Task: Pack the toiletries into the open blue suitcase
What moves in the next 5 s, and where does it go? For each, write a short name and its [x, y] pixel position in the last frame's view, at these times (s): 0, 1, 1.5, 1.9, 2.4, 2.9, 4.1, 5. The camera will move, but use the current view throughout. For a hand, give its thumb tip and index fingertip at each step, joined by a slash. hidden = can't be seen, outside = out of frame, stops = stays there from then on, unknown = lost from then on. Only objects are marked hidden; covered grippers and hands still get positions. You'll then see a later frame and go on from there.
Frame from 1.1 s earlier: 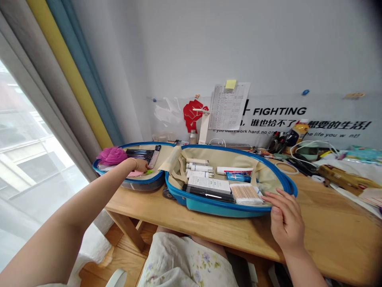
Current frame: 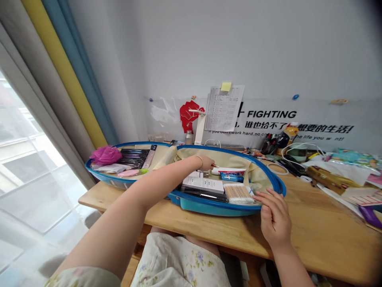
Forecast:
pink oval sponge: [128, 173] [128, 173] [129, 172] [196, 170] [196, 183] [203, 191] stops
slim pink and green packet: hidden hidden hidden hidden hidden hidden [155, 146] [192, 177]
left hand: [213, 170]/[211, 168] [164, 149]/[165, 150] [139, 170]/[134, 170] [185, 165]/[197, 164] [194, 181]/[194, 170] [190, 184]/[203, 182] [152, 151]/[152, 153] [175, 152]/[178, 152]

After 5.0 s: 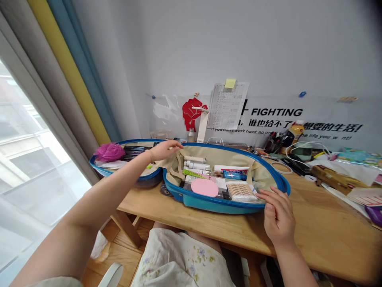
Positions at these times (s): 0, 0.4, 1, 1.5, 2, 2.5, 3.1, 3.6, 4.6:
slim pink and green packet: hidden [140, 165] [148, 153] [202, 168] [202, 171] [197, 173] stops
slim pink and green packet: [143, 167] [143, 167] [143, 167] [143, 167] [143, 167] [144, 166] [152, 146] [205, 175] [205, 175]
left hand: [178, 149]/[181, 150] [140, 171]/[144, 166] [148, 157]/[145, 160] [195, 170]/[200, 166] [195, 171]/[202, 168] [138, 164]/[143, 162] [152, 151]/[151, 151] [197, 175]/[200, 171] [198, 175]/[199, 170]

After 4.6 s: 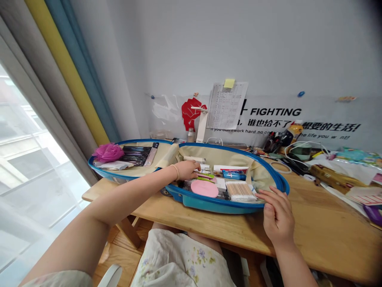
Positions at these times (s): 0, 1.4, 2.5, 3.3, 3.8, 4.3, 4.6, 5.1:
slim pink and green packet: [204, 175] [196, 172] stops
magenta bath pouf: [108, 153] [114, 152] [252, 173] [243, 170] stops
flat white packet: [116, 165] [116, 165] [116, 165] [116, 165] [124, 151] [129, 144] [190, 145] [218, 168]
left hand: [197, 175]/[199, 171] [122, 150]/[116, 147] [240, 179]/[246, 170] [176, 148]/[179, 142] unknown

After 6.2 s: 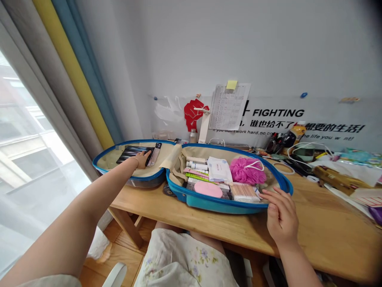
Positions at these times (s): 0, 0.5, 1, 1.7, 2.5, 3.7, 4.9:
dark toothbrush multipack: [138, 155] [138, 152] [151, 132] [199, 169] stops
left hand: [147, 170]/[150, 151] [146, 160]/[149, 149] [143, 138]/[151, 129] [176, 174]/[195, 168] [204, 182]/[197, 162] [200, 180]/[194, 163] [178, 186]/[173, 169]
right hand: [270, 203]/[259, 196] [269, 203]/[259, 196] [269, 203]/[258, 196] [269, 204]/[258, 196] [269, 204]/[259, 196] [269, 203]/[258, 196] [247, 207]/[252, 204]

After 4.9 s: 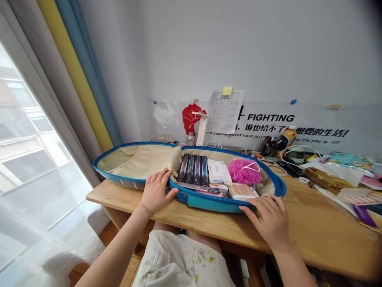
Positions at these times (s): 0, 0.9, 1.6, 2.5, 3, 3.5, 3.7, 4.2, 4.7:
blue suitcase: [190, 179] [230, 182] stops
dark toothbrush multipack: [195, 172] [195, 172] [238, 175] [243, 177] [248, 173] [201, 158] [184, 153] [165, 164] [165, 164]
left hand: [176, 187]/[172, 170] [183, 193]/[186, 181] [156, 186]/[161, 181] [156, 187]/[160, 181] [156, 187]/[160, 181] [156, 192]/[157, 177] stops
right hand: [242, 205]/[247, 203] [280, 189]/[279, 188] [239, 181]/[246, 179] [234, 171]/[247, 167] [245, 165]/[252, 163] unknown

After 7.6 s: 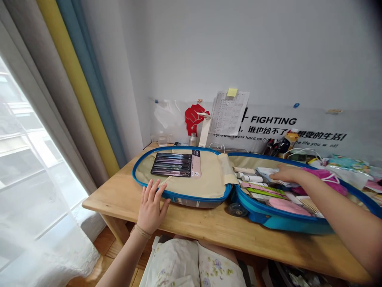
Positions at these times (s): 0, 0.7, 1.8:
flat white packet: hidden [158, 171] [150, 177]

